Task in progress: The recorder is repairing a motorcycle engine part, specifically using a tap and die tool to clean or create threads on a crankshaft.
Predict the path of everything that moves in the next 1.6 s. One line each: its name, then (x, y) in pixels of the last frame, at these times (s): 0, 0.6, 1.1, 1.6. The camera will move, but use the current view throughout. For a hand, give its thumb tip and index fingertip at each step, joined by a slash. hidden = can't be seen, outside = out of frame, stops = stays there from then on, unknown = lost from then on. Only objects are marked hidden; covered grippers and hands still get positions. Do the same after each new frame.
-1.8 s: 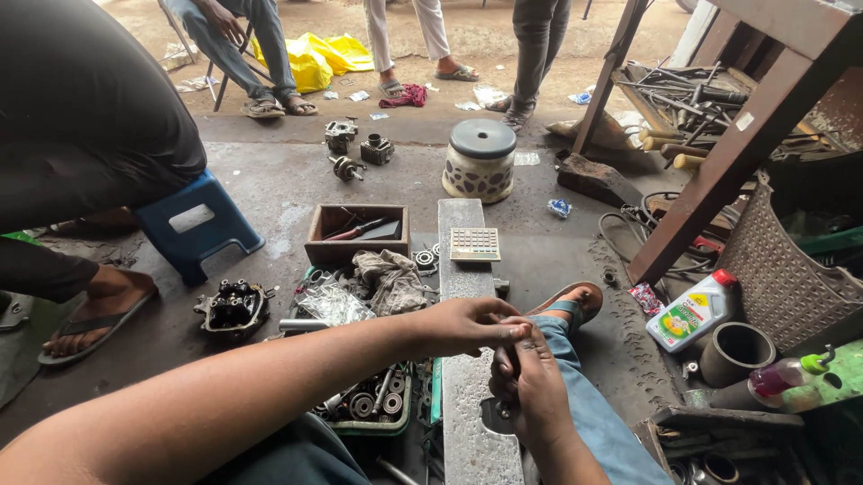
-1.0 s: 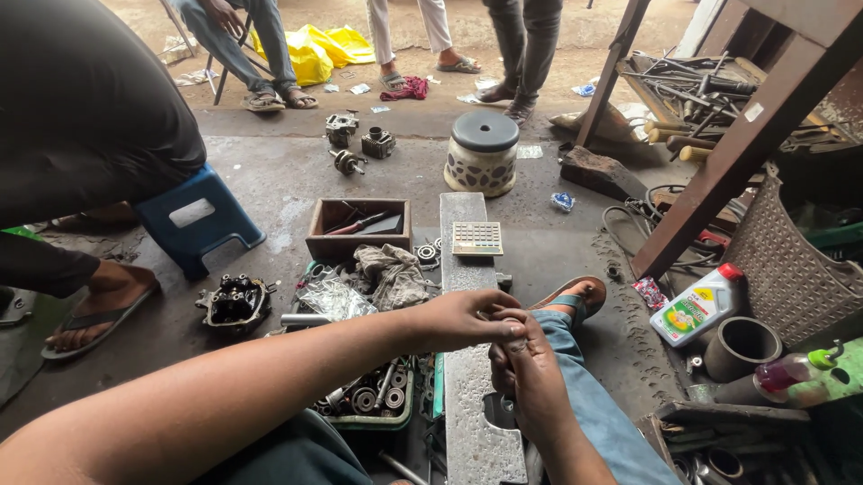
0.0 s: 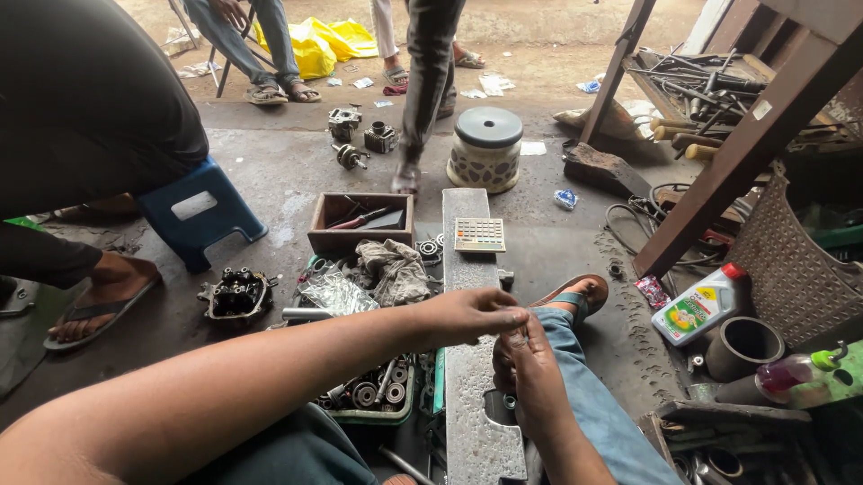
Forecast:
left hand: (522, 316)/(516, 308) (511, 305)/(506, 323) (464, 220)/(456, 225) outside
right hand: (509, 328)/(501, 315) (519, 323)/(509, 319) (511, 328)/(498, 324) (450, 386)/(459, 386)

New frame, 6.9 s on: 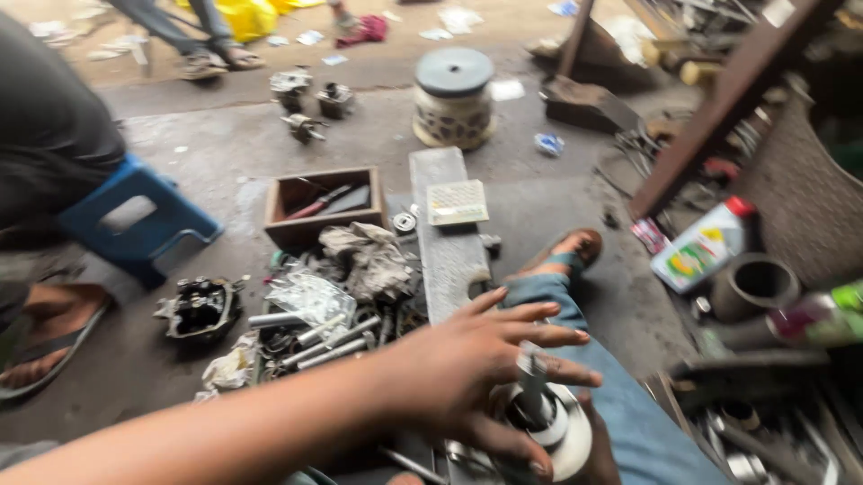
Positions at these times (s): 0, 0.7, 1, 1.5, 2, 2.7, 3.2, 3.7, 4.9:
steel crankshaft with bearing: (545, 418) (508, 354) (503, 372) (513, 375) (496, 378) (486, 360) stops
threading die holder with two handles: hidden hidden hidden outside (737, 433) (495, 350) (493, 347) (492, 342) (485, 344)
left hand: (543, 441)/(589, 370) (528, 341)/(525, 339) (521, 380)/(521, 365) (521, 389)/(528, 379) (443, 384)/(496, 355) (471, 372)/(488, 326) (472, 375)/(495, 334) (486, 373)/(507, 338) (484, 380)/(490, 334)
right hand: (577, 407)/(532, 382) (547, 347)/(520, 346) (568, 356)/(553, 360) outside (722, 411)/(694, 406) (491, 366)/(493, 316) (492, 364)/(493, 309) (488, 358)/(494, 319) (473, 358)/(493, 324)

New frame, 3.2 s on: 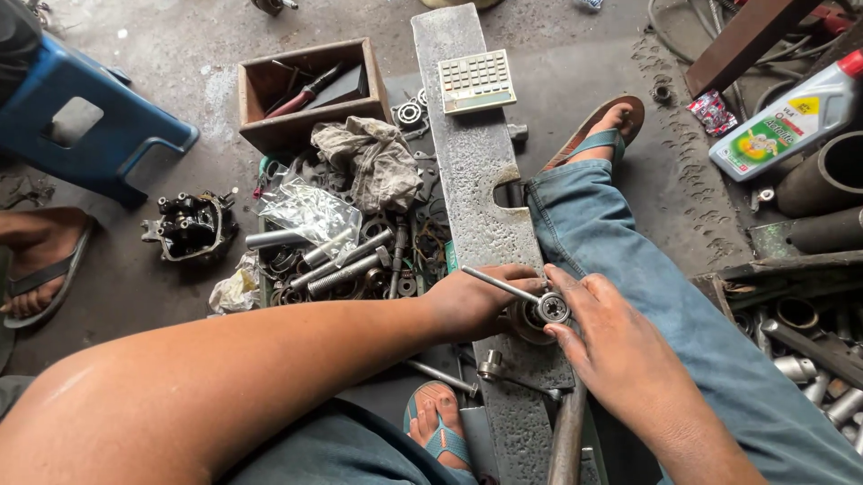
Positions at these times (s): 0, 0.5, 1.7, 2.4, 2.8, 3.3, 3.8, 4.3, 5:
left hand: (517, 329)/(547, 283) (534, 327)/(562, 287) (532, 336)/(538, 280) (531, 338)/(527, 287) (525, 335)/(536, 276) (526, 334)/(538, 277) (521, 335)/(555, 282) (522, 333)/(544, 288) (554, 343)/(567, 293)
right hand: (551, 330)/(552, 260) (545, 323)/(553, 271) (526, 324)/(550, 277) (533, 318)/(546, 270) (536, 317)/(558, 289) (578, 302)/(551, 258) (597, 302)/(616, 284) (542, 256)/(541, 214) (630, 306)/(631, 288)

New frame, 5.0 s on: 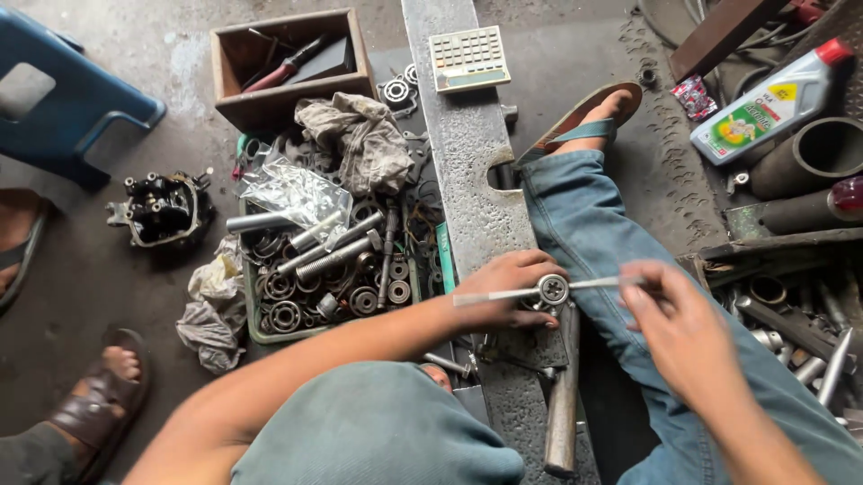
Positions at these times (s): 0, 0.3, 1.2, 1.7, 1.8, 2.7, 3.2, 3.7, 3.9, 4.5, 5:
threading die holder with two handles: (553, 288) (553, 288) (551, 286) (555, 289) (560, 289) (549, 298) (549, 302) (548, 307) (553, 300) stops
left hand: (555, 328)/(567, 278) (557, 326)/(563, 278) (551, 327)/(560, 274) (555, 323)/(564, 277) (550, 323)/(564, 278) (557, 311)/(562, 295) (553, 320)/(567, 301) (552, 324)/(565, 306) (552, 317)/(565, 305) (560, 319)/(554, 309) (552, 310)/(564, 298)
right hand: (631, 291)/(631, 274) (548, 392)/(543, 364) (616, 402)/(592, 389) (562, 251)/(544, 237) (580, 246)/(564, 241) (589, 286)/(571, 259) (552, 363)/(559, 394) (612, 313)/(624, 292) (569, 378)/(571, 399) (594, 302)/(607, 283) (505, 347)/(492, 368)

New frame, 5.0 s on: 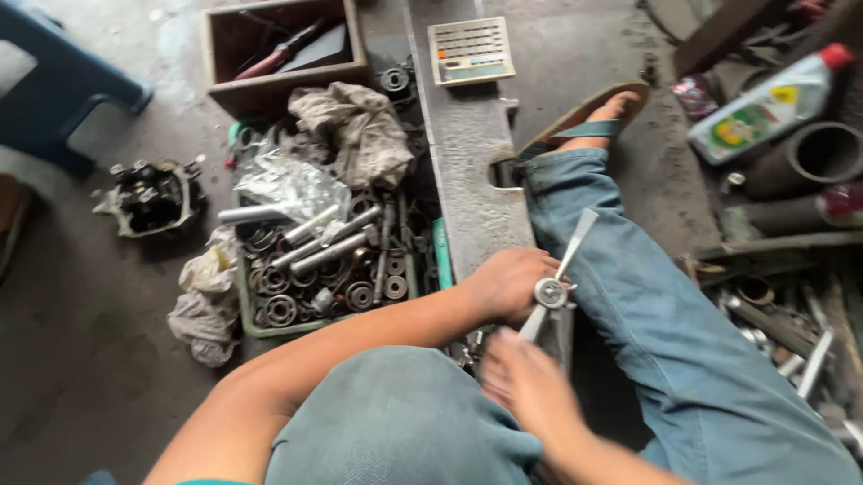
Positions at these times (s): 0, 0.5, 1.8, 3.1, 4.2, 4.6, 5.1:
threading die holder with two handles: (549, 292) (556, 297) (550, 296) (565, 303) (555, 298) (569, 295) (567, 297)
left hand: (552, 302)/(564, 290) (556, 318)/(570, 306) (555, 318)/(567, 307) (560, 315)/(581, 298) (557, 315)/(572, 299) (562, 313)/(575, 297) (566, 312)/(578, 291)
right hand: (508, 337)/(494, 357) (594, 282)/(562, 265) (579, 280)/(572, 240) (624, 293)/(639, 284) (534, 341)/(523, 357) (607, 285)/(597, 246) (573, 242)/(593, 243)

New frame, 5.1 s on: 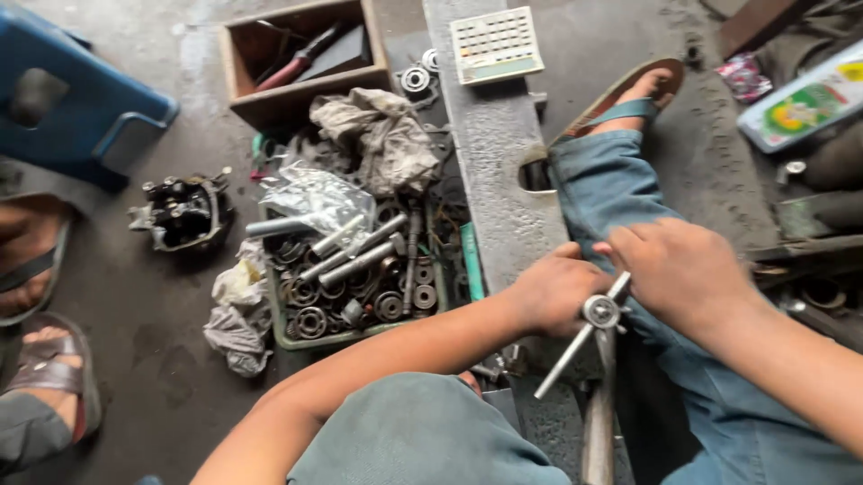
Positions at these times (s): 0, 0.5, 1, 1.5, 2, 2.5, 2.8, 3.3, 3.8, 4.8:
steel crankshaft with bearing: hidden hidden hidden (598, 310) (635, 283) (619, 277) (603, 290) (583, 306) (582, 314) (575, 312)
threading die holder with two handles: (601, 311) (610, 337) (594, 310) (617, 315) (801, 295) (755, 286) (595, 315) (591, 304) stops
left hand: (601, 323)/(614, 300) (609, 330)/(623, 313) (596, 331)/(602, 317) (609, 336)/(616, 298) (627, 351)/(640, 245) (612, 343)/(620, 243) (612, 326)/(632, 275) (603, 329)/(622, 295) (602, 331)/(616, 299) (593, 316)/(608, 297)
right hand: (606, 251)/(629, 251) (635, 357)/(644, 342) (576, 324)/(604, 308) (596, 330)/(597, 292) outside/(770, 285) (749, 310)/(721, 282) (596, 337)/(589, 304) (588, 343)/(568, 279) (592, 345)/(566, 287) (595, 317)/(577, 301)

